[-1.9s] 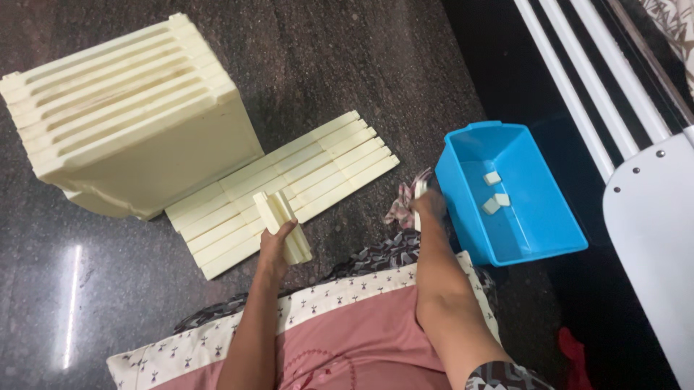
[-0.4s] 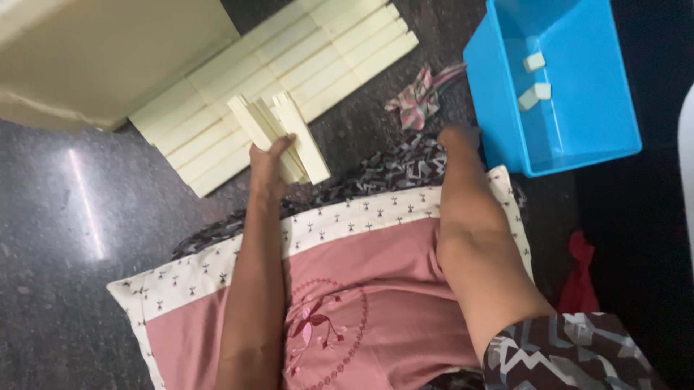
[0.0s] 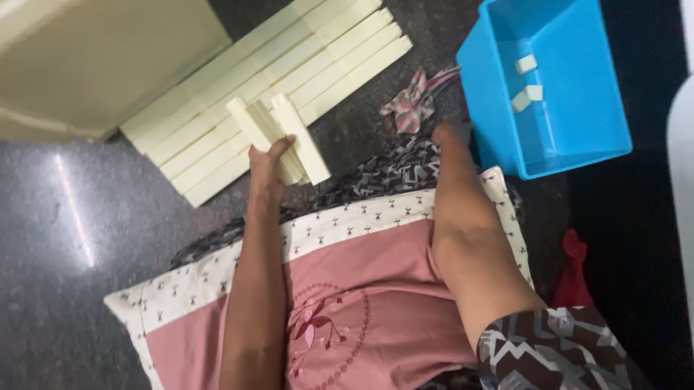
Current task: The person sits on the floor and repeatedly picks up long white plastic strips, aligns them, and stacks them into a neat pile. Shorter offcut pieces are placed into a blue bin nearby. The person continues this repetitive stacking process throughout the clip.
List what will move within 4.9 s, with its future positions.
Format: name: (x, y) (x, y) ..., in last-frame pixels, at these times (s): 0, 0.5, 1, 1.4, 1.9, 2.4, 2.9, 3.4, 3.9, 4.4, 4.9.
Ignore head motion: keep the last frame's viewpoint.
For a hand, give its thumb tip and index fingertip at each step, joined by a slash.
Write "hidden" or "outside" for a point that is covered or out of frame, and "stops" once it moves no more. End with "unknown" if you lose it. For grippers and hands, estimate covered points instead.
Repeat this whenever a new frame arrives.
short cream plastic segment: (252, 128) (251, 128) (254, 130) (248, 129) (258, 126) (297, 135) (297, 133) (300, 136) (306, 144) (299, 131) (285, 156)
short cream plastic segment: (303, 139) (301, 140) (302, 140) (294, 137) (312, 136) (339, 58) (333, 60) (318, 74) (328, 80) (315, 76) (308, 85)
short cream plastic segment: (276, 135) (276, 136) (276, 135) (269, 135) (285, 145) hidden hidden hidden hidden hidden (312, 176)
short cream plastic segment: hidden hidden (437, 109) (321, 121) (320, 129) (319, 140) stops
left hand: (290, 140)/(280, 129) (290, 142)/(278, 131) (291, 141)/(282, 130) (285, 139)/(277, 128) (288, 130)/(278, 118) (312, 142)/(293, 120) (306, 154)/(292, 117) (305, 157)/(294, 120) (314, 163)/(301, 127) (314, 144)/(290, 117) (312, 141)/(285, 120)
right hand: (432, 141)/(440, 137) (461, 158)/(448, 139) (430, 102)/(435, 71) (312, 105)/(306, 76) (306, 140)/(308, 120) (336, 56)/(340, 41) (331, 60)/(338, 36) (318, 65)/(322, 39) (317, 81)/(325, 55) (314, 58)/(318, 42) (290, 93)/(295, 70)

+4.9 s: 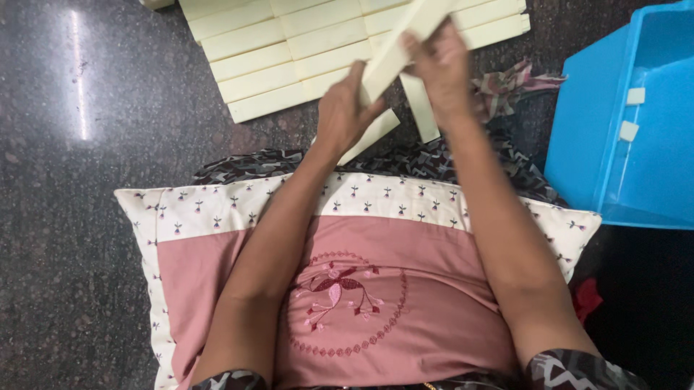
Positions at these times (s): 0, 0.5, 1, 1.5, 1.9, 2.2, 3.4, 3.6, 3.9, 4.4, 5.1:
short cream plastic segment: (352, 106) (271, 126) (271, 120) (272, 130) (272, 131) (273, 131) (193, 126) (213, 142) (214, 139) (219, 135) (278, 106)
short cream plastic segment: (408, 39) (356, 40) (363, 64) (363, 69) (362, 73) (362, 76) (269, 96) (280, 104) (282, 106) (285, 108) (355, 91)
short cream plastic segment: (369, 136) (357, 141) (487, 12) (457, 15) (448, 17) (446, 22) (388, 42) (391, 35) (395, 41) (399, 55) (429, 78)
short cream plastic segment: (420, 106) (420, 106) (420, 106) (420, 106) (420, 106) (420, 106) (418, 100) (495, 28) (532, 3) (515, 6) (517, 62)
left hand: (382, 101)/(364, 69) (356, 68)/(327, 50) (354, 92)/(345, 48) (362, 93)/(345, 60) (372, 90)/(350, 65) (370, 92)/(349, 63) (362, 74)/(338, 35) (367, 73)/(335, 43) (369, 79)/(336, 46) (375, 86)/(344, 55) (349, 103)/(347, 62)
right hand: (393, 41)/(403, 18) (371, 123)/(368, 110) (487, 6)/outside (452, 9)/outside (441, 10)/(447, 1) (435, 15)/(438, 5) (411, 117)/(429, 91) (476, 35)/(483, 24) (525, 1)/outside (505, 2)/outside (491, 57)/(486, 58)

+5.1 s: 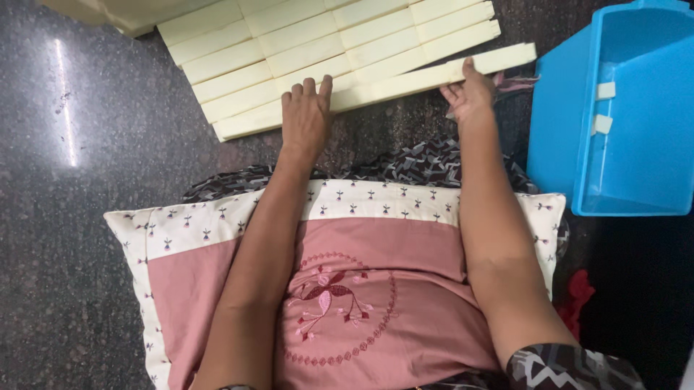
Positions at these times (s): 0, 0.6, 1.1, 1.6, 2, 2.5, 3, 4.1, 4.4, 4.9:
short cream plastic segment: (257, 121) (264, 138) (219, 135) stops
short cream plastic segment: (334, 102) (334, 110) (278, 99) stops
short cream plastic segment: (407, 83) (399, 84) (356, 83) stops
short cream plastic segment: (488, 63) (470, 55) (424, 63) stops
long cream plastic strip: (358, 79) (358, 79) (358, 79) (328, 82) (314, 74) stops
long cream plastic strip: (351, 61) (351, 61) (351, 61) (321, 60) (303, 55) stops
long cream plastic strip: (343, 41) (343, 41) (343, 41) (343, 41) (319, 33) (311, 44) (285, 49) (297, 35) stops
long cream plastic strip: (335, 22) (335, 22) (335, 22) (335, 22) (310, 10) (302, 20) (277, 24) (288, 22) (286, 26) (280, 12)
long cream plastic strip: hidden hidden outside outside outside outside (273, 2) outside (289, 1) outside
left hand: (331, 113)/(326, 74) (308, 121)/(305, 83) (163, 108)/(171, 114) (164, 104)/(176, 108) (86, 38)/(104, 36) (91, 26)/(78, 18) (115, 25)/(69, 4) (157, 67)/(119, 77) (156, 63)/(116, 72) (154, 44)/(114, 45)
right hand: (467, 58)/(463, 60) (451, 61)/(463, 71) (505, 20)/(528, 11) (478, 24)/(495, 7) outside outside outside outside outside outside

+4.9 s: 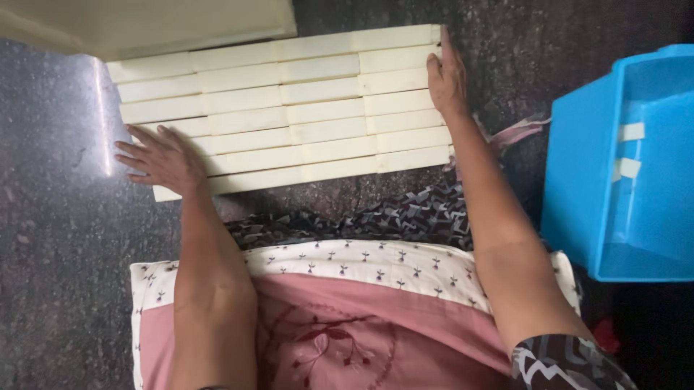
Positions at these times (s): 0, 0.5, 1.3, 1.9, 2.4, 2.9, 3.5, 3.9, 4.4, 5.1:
short cream plastic segment: (211, 185) (211, 185) (211, 185) (211, 185) (219, 193) (245, 233) (262, 229) (258, 226) (239, 229) (262, 220)
short cream plastic segment: (266, 178) (266, 178) (266, 178) (266, 178) (290, 183) (310, 198) (312, 207) (310, 206) (312, 200) (331, 189)
short cream plastic segment: (339, 168) (339, 168) (339, 168) (339, 168) (364, 168) (378, 163) (392, 179) (393, 185) (402, 188) (447, 185)
short cream plastic segment: (413, 159) (413, 159) (413, 159) (413, 159) (432, 172) (452, 141) (462, 145) (460, 147) (460, 149) (472, 136)
long cream plastic strip: (274, 51) (289, 58) stops
small cream end cap: (629, 168) (634, 156) (645, 131) (548, 119) (479, 110) (496, 108) (500, 96) (492, 102) (487, 110) (495, 104)
pink checked cloth: (493, 141) (493, 141) (493, 141) (463, 135) (490, 139) (504, 148) stops
left hand: (160, 125)/(124, 127) (265, 140)/(240, 115) (342, 163)/(351, 137) (335, 166)/(344, 140) (360, 166)/(365, 144) (374, 153)/(366, 124) (396, 155)/(383, 123) (396, 159)/(387, 127) (394, 162)/(387, 129) (392, 161)/(393, 128)

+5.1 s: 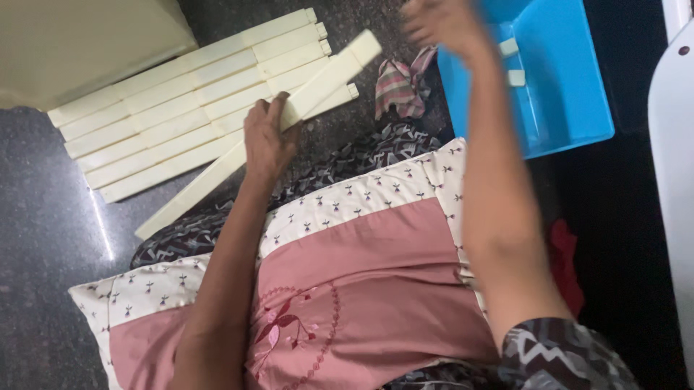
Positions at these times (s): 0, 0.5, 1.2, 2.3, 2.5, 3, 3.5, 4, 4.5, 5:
short cream plastic segment: (168, 213) (154, 192) (68, 213) (72, 240) stops
short cream plastic segment: (227, 165) (215, 154) (163, 175) (161, 205) stops
short cream plastic segment: (285, 114) (286, 104) (233, 144) (209, 179) stops
short cream plastic segment: (332, 75) (333, 78) (317, 109) (303, 143) stops
long cream plastic strip: (219, 140) (219, 140) (219, 140) (187, 154) (179, 153) (192, 153) (171, 177) stops
long cream plastic strip: (213, 130) (213, 130) (213, 130) (213, 130) (213, 130) (213, 130) (190, 129) (197, 129) (201, 134) (206, 140)
small cream end cap: (365, 47) (372, 50) (355, 94) (337, 126) stops
small cream end cap: (516, 78) (460, 55) (369, 17) (331, 90) (324, 84) (343, 89) (332, 109) stops
small cream end cap: (507, 48) (507, 48) (507, 48) (507, 48) (507, 48) (507, 48) (525, 41) outside (353, 51) (342, 56)
left hand: (296, 129)/(285, 96) (304, 122)/(277, 93) (302, 137)/(277, 109) (275, 130)/(262, 106) (275, 126)/(260, 100) (291, 131)/(279, 104) (260, 121)/(249, 97) (255, 117)/(244, 91) (259, 119)/(241, 98) (266, 128)/(251, 101)
right hand: (418, 18)/(411, 15) (495, 92)/(509, 78) (378, 23)/(376, 3) (352, 81)/(346, 74) (351, 75)/(345, 68) (365, 68)/(362, 62) (537, 55)/(540, 30) outside (374, 44)/(366, 32) (353, 57)/(345, 39)

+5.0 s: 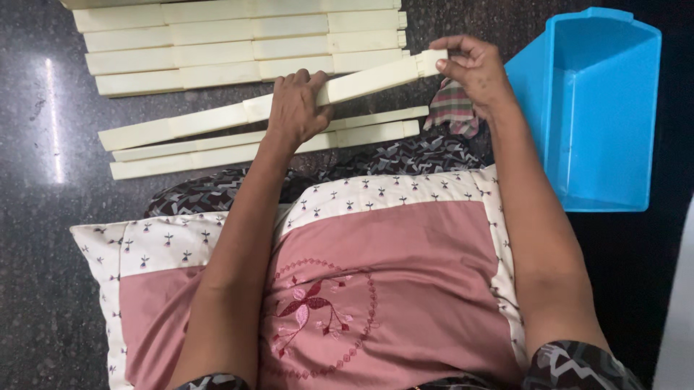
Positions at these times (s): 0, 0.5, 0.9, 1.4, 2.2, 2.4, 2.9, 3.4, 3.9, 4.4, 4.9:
long cream plastic strip: (269, 106) (269, 111) (243, 121) (238, 132) stops
long cream plastic strip: (256, 71) (256, 71) (256, 71) (265, 91) (273, 92) (264, 101) (263, 100) (264, 104) (265, 103) (274, 101) (358, 87)
small cream end cap: (434, 62) (425, 82) (387, 94) stops
small cream end cap: hidden hidden hidden hidden (504, 26) (438, 38) (437, 50) (436, 56) (434, 67) (472, 86) (533, 70)
left hand: (329, 110)/(322, 81) (326, 119)/(322, 88) (305, 118)/(307, 88) (309, 95)/(302, 63) (322, 97)/(303, 69) (324, 101)/(299, 70) (324, 100)/(302, 74) (326, 104)/(307, 81) (323, 105)/(307, 83) (348, 92)/(349, 72) (244, 116)/(235, 75)
right hand: (437, 66)/(435, 48) (426, 87)/(420, 71) (585, 104)/(585, 101) (519, 160)/(513, 156) (514, 26)/(519, 4) (453, 28)/(454, 22) (436, 49)/(444, 37) (439, 57)/(444, 45) (431, 70)/(436, 56) (375, 112)/(370, 74) (424, 91)/(415, 66)

